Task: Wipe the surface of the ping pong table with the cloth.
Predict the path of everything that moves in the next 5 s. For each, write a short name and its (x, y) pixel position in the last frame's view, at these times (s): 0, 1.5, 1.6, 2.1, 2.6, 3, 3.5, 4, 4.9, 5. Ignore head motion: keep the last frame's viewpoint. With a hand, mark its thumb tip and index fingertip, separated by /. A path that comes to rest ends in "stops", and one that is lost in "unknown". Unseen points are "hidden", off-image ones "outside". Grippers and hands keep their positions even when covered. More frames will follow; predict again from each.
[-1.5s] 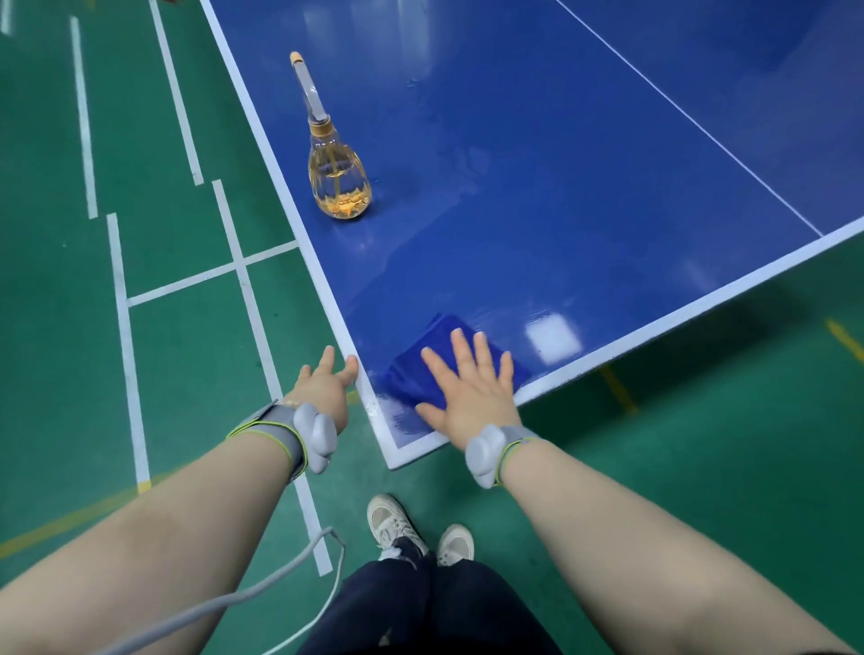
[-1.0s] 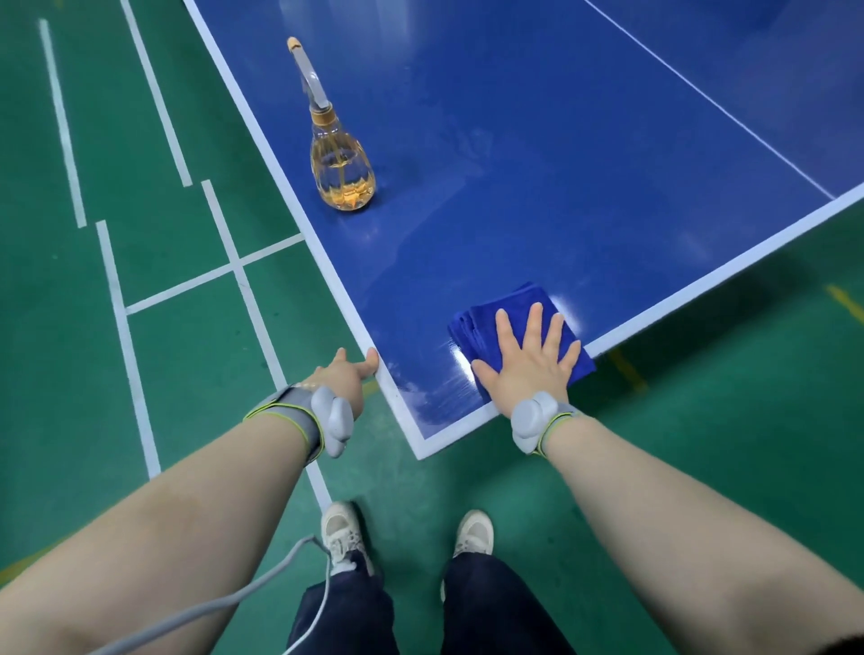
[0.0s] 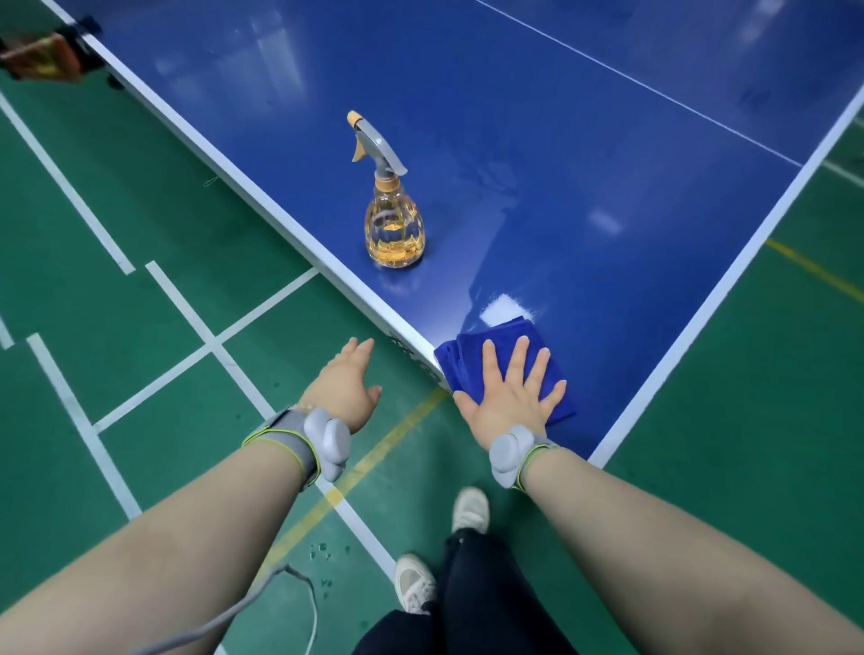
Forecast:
blue folded cloth: (504, 374) (467, 254) (455, 264) (438, 271) (507, 200) (461, 146) (399, 125) (409, 187) (393, 231) (379, 221)
amber spray bottle with grey trigger: (391, 209) (380, 149) (381, 151) (373, 127) (364, 51) (350, 38) (326, 31) (331, 50) stops
left hand: (377, 383)/(366, 331) (368, 174)/(386, 130) (367, 176)/(382, 120) (392, 118)/(395, 102) (383, 45)/(379, 33) (356, 28)/(365, 14) (329, 26)/(342, 21) (321, 74)/(333, 55) (293, 145)/(306, 121) (286, 153)/(301, 127)
right hand: (456, 388)/(491, 341) (432, 240)/(483, 233) (424, 247)/(476, 244) (415, 242)/(466, 256) (481, 176)/(530, 184) (429, 131)/(475, 126) (369, 123)/(404, 110) (390, 167)/(433, 172) (376, 210)/(420, 220) (362, 199)/(407, 207)

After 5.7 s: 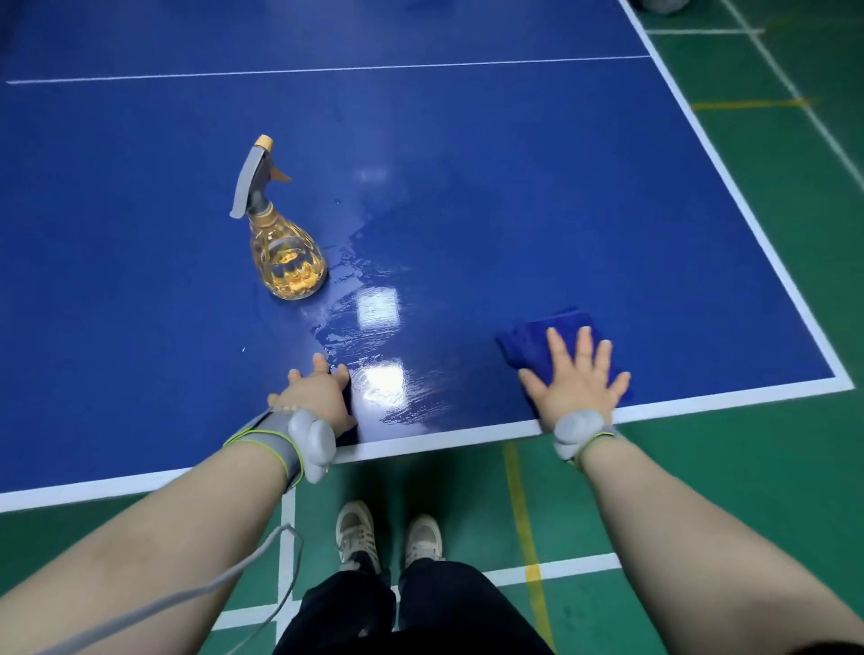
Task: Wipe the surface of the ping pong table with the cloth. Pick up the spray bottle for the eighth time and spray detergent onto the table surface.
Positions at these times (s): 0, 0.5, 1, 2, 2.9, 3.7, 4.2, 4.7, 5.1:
blue folded cloth: (560, 359) (456, 382) (523, 366) (285, 392) (369, 331) stops
amber spray bottle with grey trigger: (279, 238) (279, 238) (279, 238) (279, 238) (279, 238) (228, 260) (125, 294) outside outside
left hand: (352, 417)/(343, 365) (316, 411)/(343, 367) (307, 404)/(343, 366) (167, 360)/(194, 336) (233, 277)/(233, 233) (227, 267)/(226, 231) (126, 306)/(141, 285) outside/(7, 363) outside
right hand: (523, 370)/(556, 331) (416, 416)/(437, 355) (486, 384)/(516, 338) (215, 430)/(242, 369) (264, 311)/(335, 267) (206, 181)/(217, 190) (112, 215)/(128, 230) outside outside

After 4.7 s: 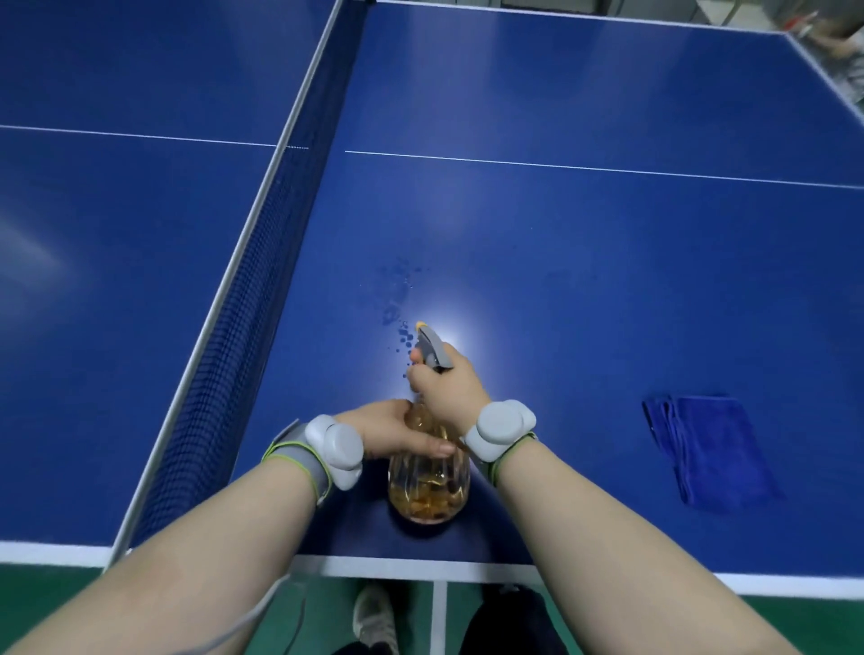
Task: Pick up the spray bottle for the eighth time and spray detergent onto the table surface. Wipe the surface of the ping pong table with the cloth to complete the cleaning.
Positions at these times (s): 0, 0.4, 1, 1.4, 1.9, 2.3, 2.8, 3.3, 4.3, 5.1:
amber spray bottle with grey trigger: (429, 446) (456, 509) (546, 637) outside (372, 578) (179, 457) (92, 402) (150, 416) (179, 438) (179, 438)
left hand: (461, 456)/(455, 436) (482, 534)/(478, 515) outside outside (349, 610)/(359, 600) (122, 494)/(115, 454) (43, 389)/(29, 365) (114, 401)/(107, 382) (388, 391)/(360, 355) (666, 467)/(653, 451)
right hand: (412, 368)/(410, 353) (466, 427)/(473, 411) (541, 549)/(553, 553) (446, 610)/(432, 578) (283, 590)/(320, 504) outside/(93, 362) (67, 396)/(119, 338) (126, 379)/(148, 349) (429, 385)/(427, 364) (673, 451)/(696, 429)

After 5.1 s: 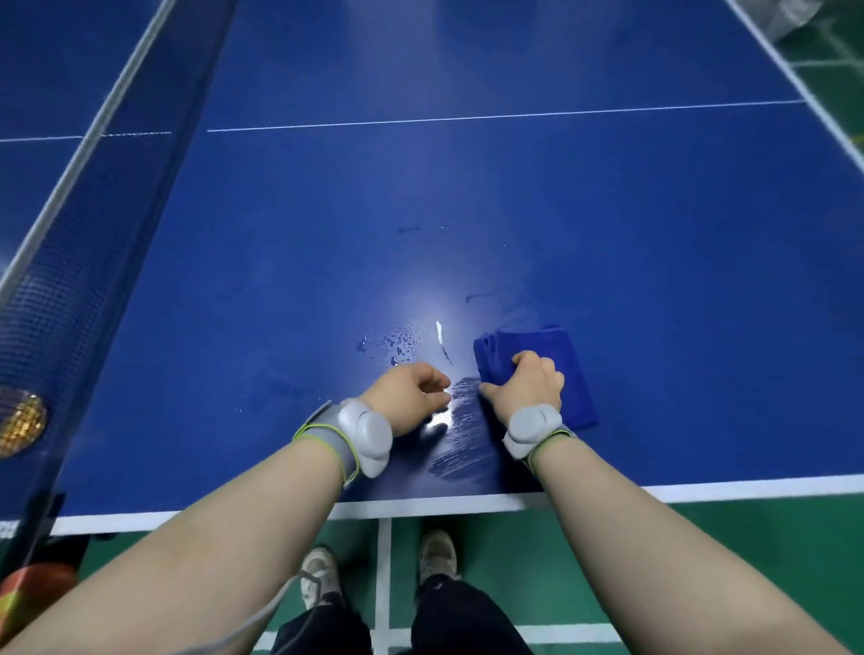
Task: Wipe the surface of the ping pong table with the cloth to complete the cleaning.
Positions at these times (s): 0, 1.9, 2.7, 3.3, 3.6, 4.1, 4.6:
blue folded cloth: (535, 375) (459, 291) (425, 351) (472, 357) (445, 355) (435, 349) (529, 315)
left hand: (445, 395)/(445, 383) (440, 249)/(454, 224) (390, 261)/(418, 305) (362, 296)/(373, 303) (349, 307)/(352, 301) (339, 317)/(341, 308) (323, 308)/(338, 293)
right hand: (484, 383)/(515, 360) (499, 310)/(494, 323) (386, 308)/(390, 316) (427, 340)/(452, 315) (386, 345)/(416, 311) (384, 353)/(405, 313) (467, 295)/(501, 268)

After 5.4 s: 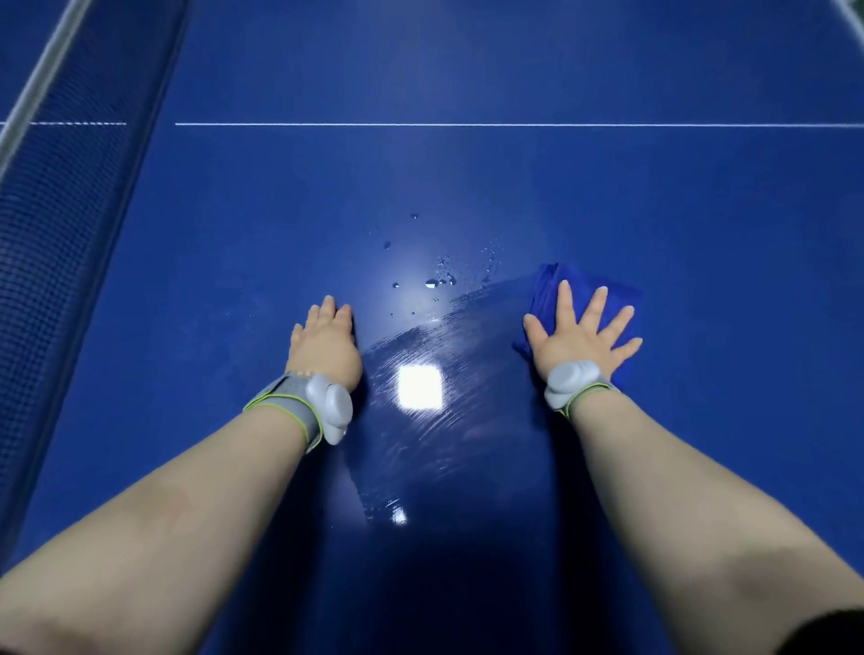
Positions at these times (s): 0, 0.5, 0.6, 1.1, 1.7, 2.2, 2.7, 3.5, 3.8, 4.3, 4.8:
blue folded cloth: (581, 319) (400, 304) (402, 298) (535, 231) (456, 211) (489, 178) (474, 154) (329, 172) (376, 139) (202, 190) (253, 135)
left hand: (336, 337)/(342, 305) (322, 324)/(342, 296) (327, 302)/(337, 298) (329, 276)/(326, 275) (322, 245)/(319, 257) (319, 214)/(325, 204) (317, 202)/(322, 195) (204, 243)/(220, 235) (165, 260)/(190, 230) (159, 261)/(190, 234) (150, 255)/(176, 242)
right hand: (528, 317)/(568, 287) (360, 339)/(361, 285) (367, 332)/(366, 281) (484, 233)/(518, 203) (421, 230)/(429, 189) (448, 186)/(468, 151) (440, 167)/(454, 132) (301, 199)/(297, 159) (338, 151)/(356, 117) (185, 221)/(159, 188) (225, 156)/(223, 121)

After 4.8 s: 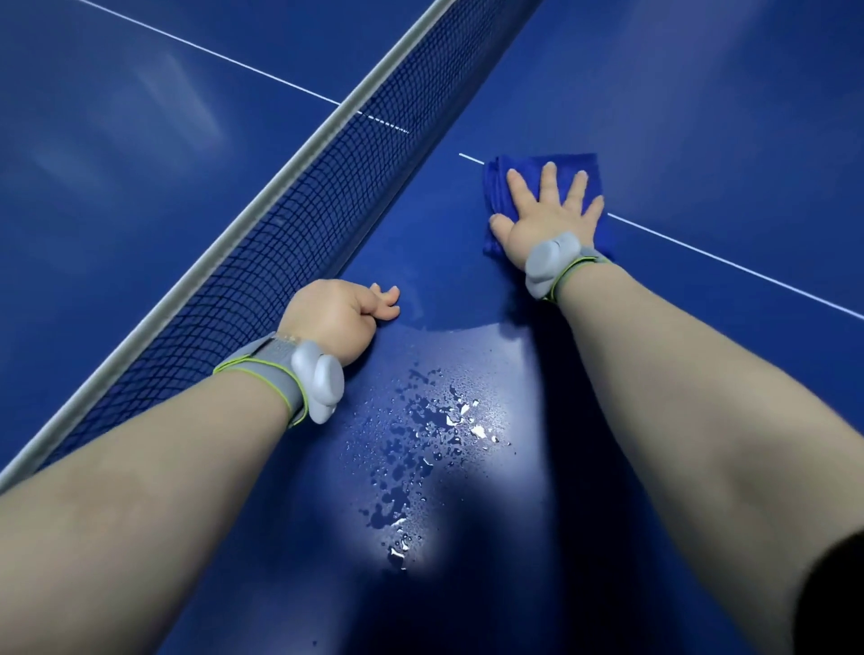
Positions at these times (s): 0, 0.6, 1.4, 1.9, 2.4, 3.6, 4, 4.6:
blue folded cloth: (544, 207) (494, 178) (395, 278) (392, 348) (474, 381) (350, 544) (500, 513) (386, 413)
left hand: (368, 314)/(403, 308) (372, 315)/(401, 306) (295, 365)/(325, 356) (271, 476)/(279, 448) (251, 512)/(279, 434) (124, 626)/(201, 553) (136, 642)/(201, 551) (140, 631)/(211, 534)
right hand: (500, 219)/(516, 174) (455, 197)/(469, 150) (347, 311)/(342, 253) (346, 394)/(340, 325) (408, 397)/(435, 331) (283, 582)/(310, 490) (423, 498)/(481, 442) (328, 427)/(357, 361)

